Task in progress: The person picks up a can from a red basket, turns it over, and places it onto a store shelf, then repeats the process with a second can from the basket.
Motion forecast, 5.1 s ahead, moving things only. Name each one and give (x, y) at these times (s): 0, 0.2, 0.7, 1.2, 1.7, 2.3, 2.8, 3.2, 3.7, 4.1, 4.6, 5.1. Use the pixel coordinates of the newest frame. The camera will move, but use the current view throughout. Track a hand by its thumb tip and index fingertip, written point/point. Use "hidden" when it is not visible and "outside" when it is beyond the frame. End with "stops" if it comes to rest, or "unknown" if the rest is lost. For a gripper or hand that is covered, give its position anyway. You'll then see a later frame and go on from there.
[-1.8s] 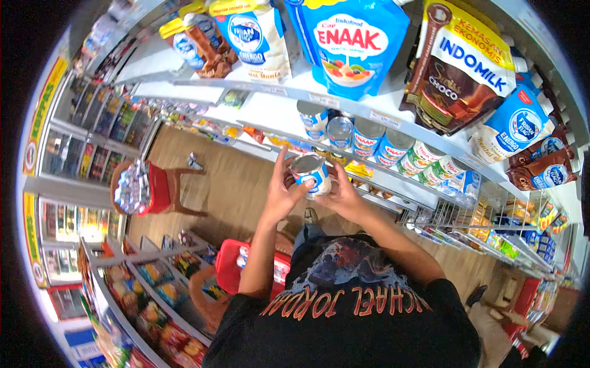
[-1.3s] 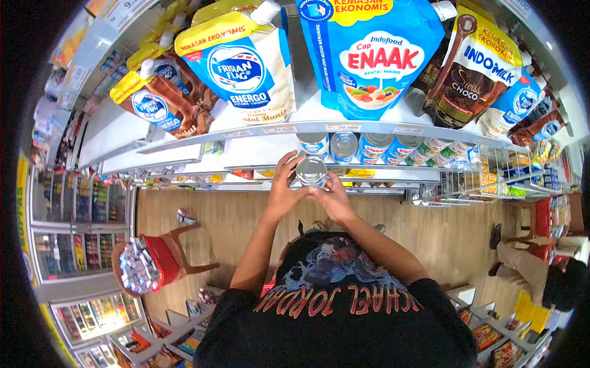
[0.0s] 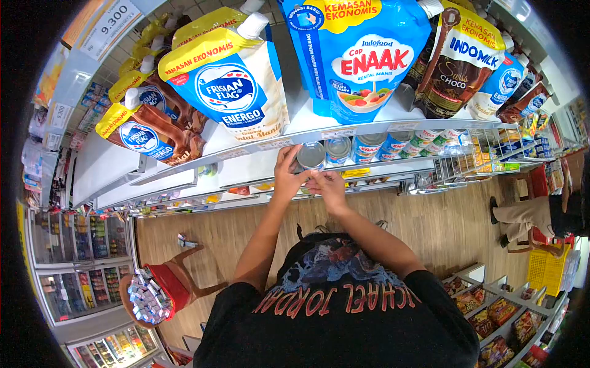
left hand: (315, 170)/(302, 142) (315, 169)/(302, 141) (314, 167)/(301, 141) (313, 167)/(300, 142) (284, 144)/(292, 131) (296, 228)/(298, 226) (400, 298)/(400, 297) (390, 300)/(388, 302) (369, 329)/(370, 326) (340, 336)/(338, 334) (309, 322)/(311, 317) (309, 334)/(307, 328)
right hand: (314, 169)/(317, 174) (313, 167)/(317, 173) (314, 165)/(317, 173) (318, 168)/(319, 175) (343, 176)/(340, 180) (419, 225)/(420, 228) (414, 205)/(412, 205) (408, 221)/(409, 219) (381, 251)/(381, 247) (314, 312)/(310, 311) (302, 322)/(294, 324) (304, 329)/(294, 331)

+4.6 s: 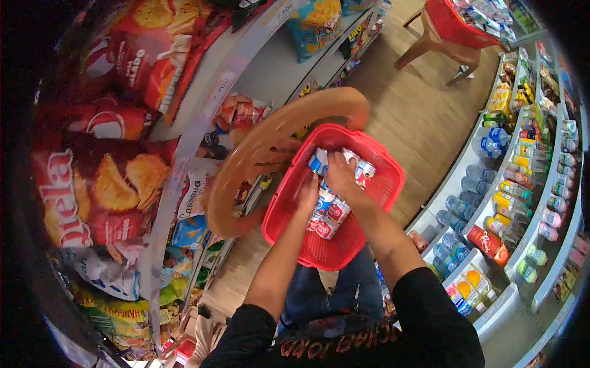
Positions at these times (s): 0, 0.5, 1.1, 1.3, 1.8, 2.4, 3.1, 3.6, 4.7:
blue and white milk can: (319, 162) (318, 168) (310, 259) (288, 325) outside outside outside outside outside
left hand: (316, 173)/(317, 173) (307, 175)/(315, 172) (293, 314)/(284, 286) outside/(260, 367) outside outside outside outside outside
right hand: (328, 169)/(330, 151) (323, 177)/(329, 157) (326, 261)/(338, 260) (327, 325)/(331, 323) outside outside outside outside outside

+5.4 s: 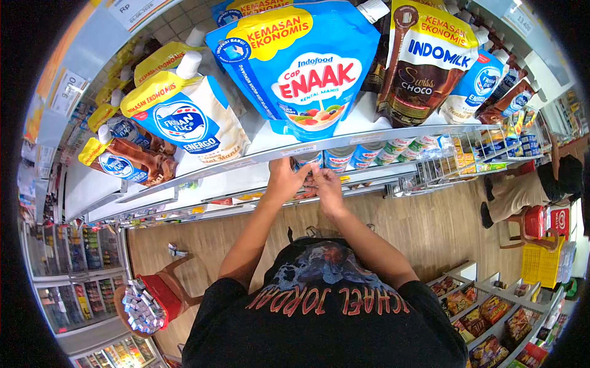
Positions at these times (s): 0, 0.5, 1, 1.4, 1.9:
left hand: (310, 162)/(300, 146) (310, 164)/(299, 148) (311, 237)/(317, 227) (319, 232)/(317, 222) (362, 298)/(361, 295)
right hand: (316, 163)/(314, 172) (316, 165)/(312, 175) (392, 258)/(396, 251) (401, 229)/(402, 229) (408, 224)/(408, 225)

